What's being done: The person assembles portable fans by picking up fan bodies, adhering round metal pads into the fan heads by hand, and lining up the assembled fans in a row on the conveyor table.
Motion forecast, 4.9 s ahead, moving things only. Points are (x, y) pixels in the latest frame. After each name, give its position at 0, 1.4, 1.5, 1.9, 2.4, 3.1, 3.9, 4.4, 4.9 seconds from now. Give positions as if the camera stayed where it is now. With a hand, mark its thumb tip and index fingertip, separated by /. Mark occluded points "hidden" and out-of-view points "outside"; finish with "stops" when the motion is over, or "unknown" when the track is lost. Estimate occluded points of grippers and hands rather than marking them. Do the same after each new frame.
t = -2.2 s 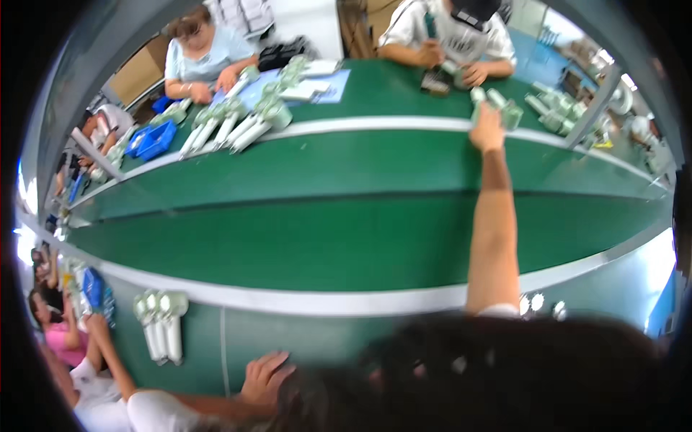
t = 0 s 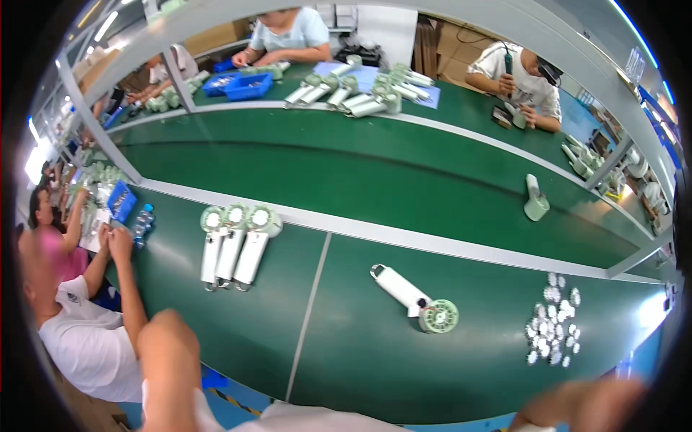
white handheld fan with green head: (415, 300) (361, 352) (359, 350) (361, 346) (362, 346) (359, 358) (361, 352) stops
white handheld fan with green head: (535, 199) (535, 199) (535, 199) (535, 199) (535, 199) (535, 199) (432, 371) (427, 369) (406, 369)
round toothed metal pad: hidden hidden hidden hidden hidden hidden hidden (539, 345) (497, 356)
left hand: (271, 359)/(267, 325) (372, 379)/(346, 338) (373, 371)/(350, 334) (378, 362)/(365, 342) (382, 362)/(375, 348) (373, 365)/(368, 348) (430, 383)/(437, 365) (413, 378)/(420, 362) (405, 378)/(408, 359)
right hand: (607, 324)/(625, 296) (457, 386)/(452, 328) (458, 367)/(466, 313) (391, 342)/(376, 335) (386, 341)/(376, 338) (378, 340)/(379, 332) (453, 363)/(448, 359) (535, 343)/(548, 331) (499, 371)/(498, 367)

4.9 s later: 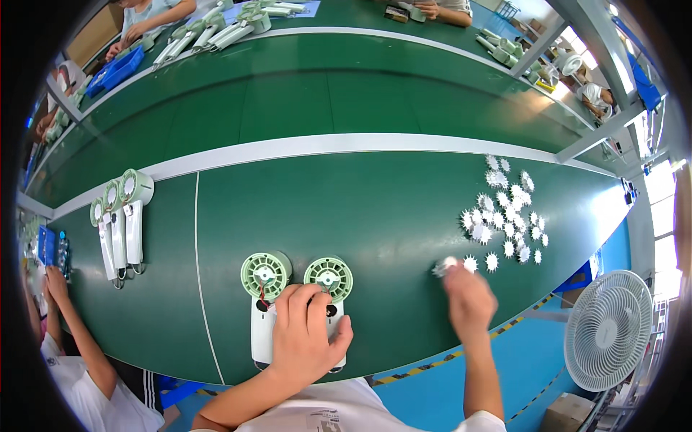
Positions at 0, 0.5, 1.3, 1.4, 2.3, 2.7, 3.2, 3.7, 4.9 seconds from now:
round toothed metal pad: (446, 266) (431, 276) (328, 338) (314, 335) (265, 275) stops
round toothed metal pad: (470, 264) (470, 264) (470, 264) (470, 264) (470, 264) (470, 264) (443, 284) (362, 353) (330, 359)
left hand: (339, 321)/(329, 297) (360, 335)/(348, 313) (323, 348)/(326, 323) (310, 343)/(314, 319) (287, 310)/(267, 250) (285, 309)/(264, 250) (278, 323)/(267, 284) (312, 377)/(306, 345) (322, 363)/(333, 357)
right hand: (454, 283)/(451, 279) (434, 287)/(436, 258) (341, 359)/(345, 332) (332, 355)/(335, 332) (292, 293)/(288, 280) (297, 296)/(295, 286) (438, 294)/(450, 271) (362, 371)/(373, 335) (348, 372)/(330, 342)

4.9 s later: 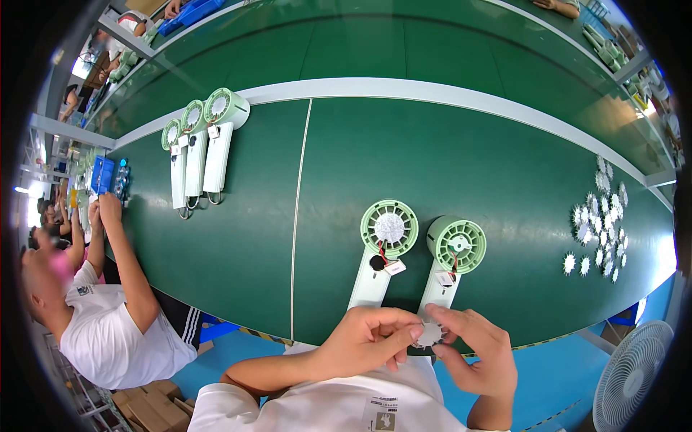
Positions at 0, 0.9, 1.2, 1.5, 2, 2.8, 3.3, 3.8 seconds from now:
white handheld fan with green head: (447, 275) (447, 275) (447, 275) (446, 273) (446, 274) (445, 271) (407, 286) (407, 286)
round toothed metal pad: (428, 333) (455, 315) (459, 304) (473, 254) (465, 247) (468, 247) hidden hidden
left hand: (415, 334)/(426, 329) (436, 329)/(448, 317) (442, 329)/(453, 305) (453, 313)/(445, 285) (447, 318)/(441, 298) (441, 321)/(436, 304) (413, 279)/(373, 241) (402, 271)/(365, 230)
right hand: (437, 348)/(434, 313) (448, 335)/(463, 317) (462, 320)/(469, 304) (481, 273)/(486, 249) (473, 265)/(476, 252) (478, 258)/(473, 242) (414, 242)/(395, 232) (410, 230)/(394, 233)

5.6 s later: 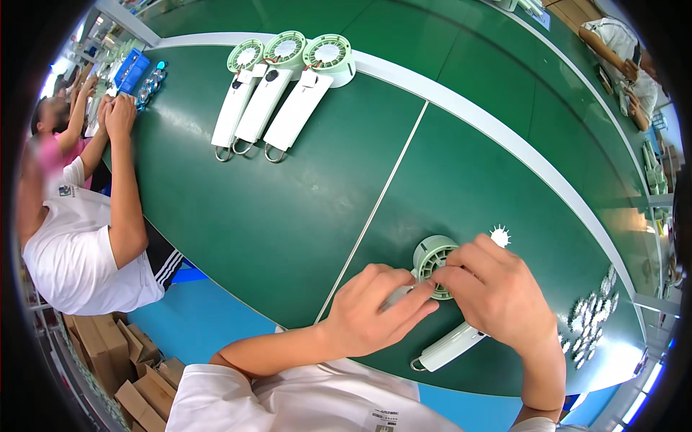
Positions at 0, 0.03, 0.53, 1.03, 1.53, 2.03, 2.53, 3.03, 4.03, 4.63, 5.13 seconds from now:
white handheld fan with green head: (414, 285) (414, 285) (415, 284) (415, 287) (416, 292) (413, 301) stops
round toothed metal pad: (500, 235) (500, 235) (500, 235) (500, 235) (498, 240) (447, 284) (438, 284) (451, 278) (439, 268) (433, 273) (432, 272)
left hand: (429, 302)/(427, 281) (427, 303)/(428, 283) (422, 295)/(430, 282) (426, 307)/(428, 284) (430, 311)/(429, 280) (415, 291)/(426, 260) (422, 264)/(435, 254) (439, 258)/(452, 250) (428, 309)/(452, 238) (432, 311)/(456, 241) (432, 294)/(455, 242)
right hand: (453, 283)/(446, 280) (453, 283)/(446, 280) (446, 271)/(453, 263) (512, 266)/(518, 231) (501, 261)/(505, 229) (458, 299)/(460, 265) (448, 305)/(461, 280) (456, 294)/(469, 278) (452, 291)/(455, 283) (456, 285)/(457, 272) (448, 280)/(452, 268)

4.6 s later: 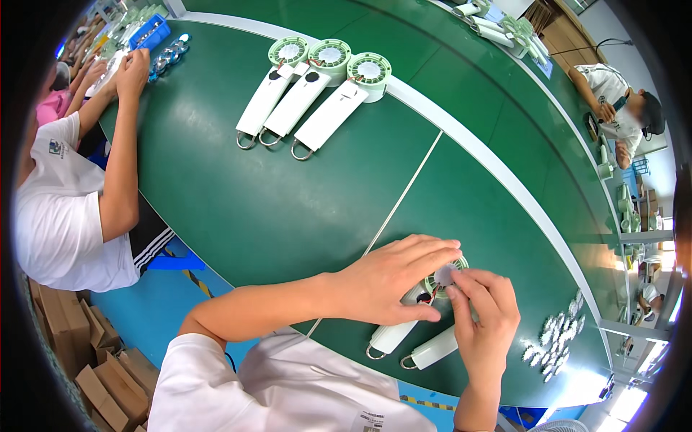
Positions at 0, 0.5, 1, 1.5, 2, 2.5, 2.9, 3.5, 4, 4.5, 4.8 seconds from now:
white handheld fan with green head: (416, 301) (417, 302) (416, 304) (419, 306) (426, 290) (425, 229) (396, 129) (382, 123) (376, 114) (334, 86) (333, 87)
white handheld fan with green head: (452, 336) (452, 336) (452, 336) (452, 336) (452, 336) (454, 262) (431, 155) (417, 144) (411, 138) (362, 104) (355, 108)
round toothed metal pad: (446, 274) (444, 274) (444, 278) (446, 282) (454, 269) (456, 204) (424, 96) (412, 86) (402, 77) (365, 53) (353, 47)
round toothed metal pad: (499, 317) (499, 317) (499, 317) (499, 317) (499, 317) (479, 240) (449, 133) (433, 123) (428, 115) (380, 86) (375, 85)
white handheld fan with green head: (266, 92) (266, 92) (266, 92) (266, 92) (266, 92) (266, 92) (266, 92) (275, 89) (272, 84) (246, 60) (236, 61)
white handheld fan with green head: (301, 92) (301, 92) (301, 92) (301, 92) (301, 92) (301, 92) (301, 92) (311, 92) (305, 88) (273, 66) (261, 69)
white handheld fan with green head: (338, 105) (338, 105) (338, 105) (338, 105) (338, 105) (338, 105) (338, 105) (345, 105) (340, 100) (302, 75) (288, 78)
left hand: (430, 313)/(458, 252) (431, 298)/(456, 253) (431, 320)/(461, 257) (430, 326)/(452, 248) (419, 344)/(417, 260) (411, 264)/(398, 226) (386, 175)/(369, 143) (344, 128)/(314, 99) (339, 121)/(314, 109) (291, 97)/(275, 89) (277, 91)/(263, 78)
right hand: (454, 291)/(456, 279) (446, 286)/(452, 275) (445, 288)/(454, 273) (446, 291)/(455, 273) (487, 352)/(499, 347) (422, 266)/(445, 269) (395, 166)/(411, 157) (353, 136)/(390, 144) (351, 125)/(388, 141) (307, 99)/(342, 110) (307, 125)/(335, 109)

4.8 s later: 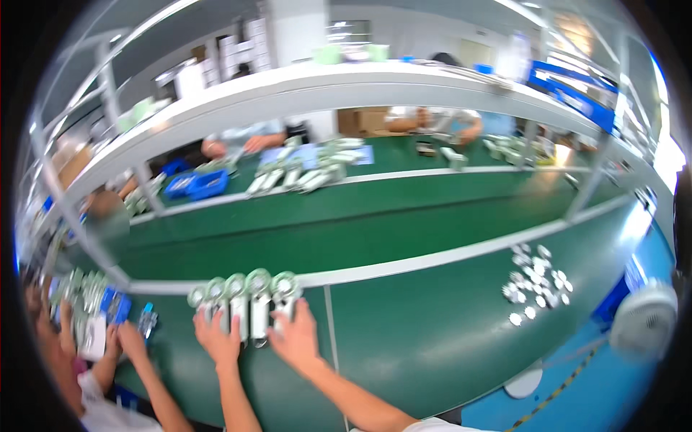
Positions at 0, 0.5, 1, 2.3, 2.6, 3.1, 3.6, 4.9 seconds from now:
white handheld fan with green head: (453, 158) (453, 158) (453, 158) (469, 156) (478, 165) (430, 265) (413, 363) (399, 348)
left hand: (237, 317)/(223, 312) (229, 310)/(218, 304) (355, 369)/(348, 357) (379, 421)/(397, 403) (384, 416)/(403, 398) (395, 375)/(396, 360) (402, 377)/(389, 356) (402, 371)/(402, 360)
right hand: (268, 328)/(275, 310) (288, 332)/(295, 305) (373, 364)/(362, 345) (469, 169)/(475, 152) (475, 174)/(484, 164) (465, 246)/(444, 237) (418, 361)/(405, 344) (423, 347)/(415, 339)

